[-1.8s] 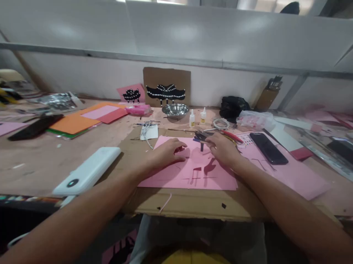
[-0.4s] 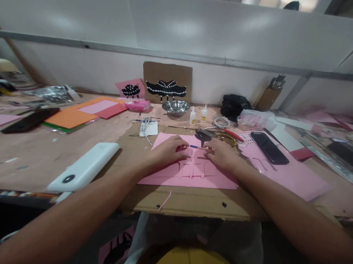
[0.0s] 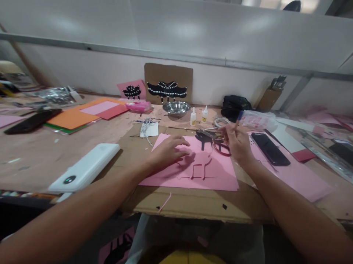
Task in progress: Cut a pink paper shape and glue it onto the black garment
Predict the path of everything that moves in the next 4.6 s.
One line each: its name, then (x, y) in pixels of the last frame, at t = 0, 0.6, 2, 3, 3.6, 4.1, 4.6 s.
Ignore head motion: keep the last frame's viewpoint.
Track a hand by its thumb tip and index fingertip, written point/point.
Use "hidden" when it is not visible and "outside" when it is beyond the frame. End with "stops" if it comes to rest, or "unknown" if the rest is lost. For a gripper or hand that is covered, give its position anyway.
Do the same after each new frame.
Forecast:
pencil with blue end: (237, 125) (236, 140) (216, 155) stops
left hand: (188, 152)/(189, 150) (196, 167)/(199, 167) (187, 166)/(190, 163) (189, 173)/(197, 163) (191, 179)/(199, 165) (190, 182)/(198, 169) (189, 186)/(195, 163)
right hand: (227, 124)/(219, 132) (221, 130)/(217, 129) (206, 151)/(206, 155) stops

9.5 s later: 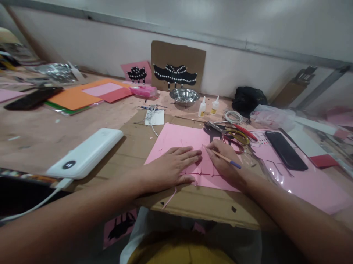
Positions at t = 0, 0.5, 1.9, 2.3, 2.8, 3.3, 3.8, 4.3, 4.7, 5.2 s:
pencil with blue end: (224, 158) (224, 158) (225, 159) (235, 152) (231, 156) (220, 155) (217, 153) stops
right hand: (211, 150)/(209, 156) (211, 151)/(208, 156) (208, 152)/(205, 156) (216, 143)/(216, 145) (216, 145)/(212, 145) (209, 149)/(208, 152) (206, 148)/(202, 151) (207, 149)/(202, 150) (206, 148)/(202, 152) (207, 150)/(203, 154)

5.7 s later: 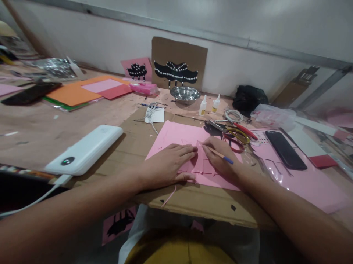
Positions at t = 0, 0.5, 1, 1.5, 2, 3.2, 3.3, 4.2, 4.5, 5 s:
pencil with blue end: (217, 153) (218, 154) (219, 154) (221, 156) (222, 157) (224, 157) (225, 156) (224, 152) (223, 151) (221, 155)
left hand: (194, 180)/(197, 154) (195, 179)/(197, 154) (195, 180)/(197, 154) (195, 180)/(197, 155) (195, 180)/(197, 155) (195, 180)/(197, 157) (195, 181)/(197, 158) (195, 177)/(196, 157) (195, 178)/(196, 159) (191, 157)/(190, 143)
right hand: (205, 148)/(202, 152) (206, 148)/(202, 152) (206, 149)/(204, 155) (207, 149)/(207, 155) (210, 151)/(211, 159) (210, 152)/(211, 158) (209, 150)/(211, 156) (214, 148)/(214, 144) (214, 149)/(213, 142) (211, 154)/(211, 145)

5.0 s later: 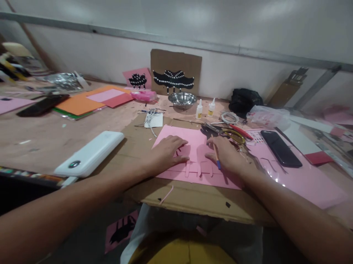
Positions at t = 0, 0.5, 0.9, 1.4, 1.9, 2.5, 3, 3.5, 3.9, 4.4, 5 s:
pencil with blue end: (217, 155) (213, 157) (224, 148) (228, 148) (221, 152) (229, 153) (224, 152) stops
pink paper cutout template: (197, 153) (199, 152) (199, 144) (202, 142) (201, 147) (202, 151) (198, 154) stops
left hand: (188, 159)/(188, 145) (186, 154)/(188, 143) (192, 138)/(186, 141) (196, 137)/(187, 143) (192, 146)/(189, 141) (191, 149)/(196, 145) (195, 165)/(196, 166) (192, 167)/(197, 163) stops
right hand: (208, 155)/(208, 146) (208, 156)/(208, 147) (210, 143)/(210, 139) (212, 142)/(211, 138) (211, 146)/(209, 142) (211, 143)/(207, 139) (211, 145)/(212, 150) (210, 145)/(213, 152) (210, 146)/(211, 153) stops

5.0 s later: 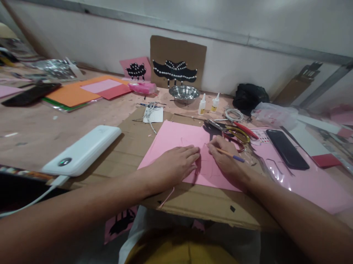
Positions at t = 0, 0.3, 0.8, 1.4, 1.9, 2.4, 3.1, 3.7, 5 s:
pink paper cutout template: (202, 154) (202, 154) (202, 154) (202, 154) (202, 154) (202, 154) (202, 154) (202, 154) (205, 147)
left hand: (192, 166)/(198, 162) (192, 165)/(198, 162) (192, 165)/(197, 162) (191, 164)/(195, 167) (191, 166)/(194, 167) (191, 166)/(194, 167) (190, 165)/(194, 168) (189, 165)/(194, 166) (192, 160)/(197, 155)
right hand: (214, 146)/(214, 153) (213, 146)/(213, 153) (213, 147)/(215, 156) (212, 147)/(213, 157) (212, 148)/(213, 157) (210, 148)/(210, 156) (206, 149)/(207, 156) (206, 152)/(207, 158) (217, 148)/(215, 143)

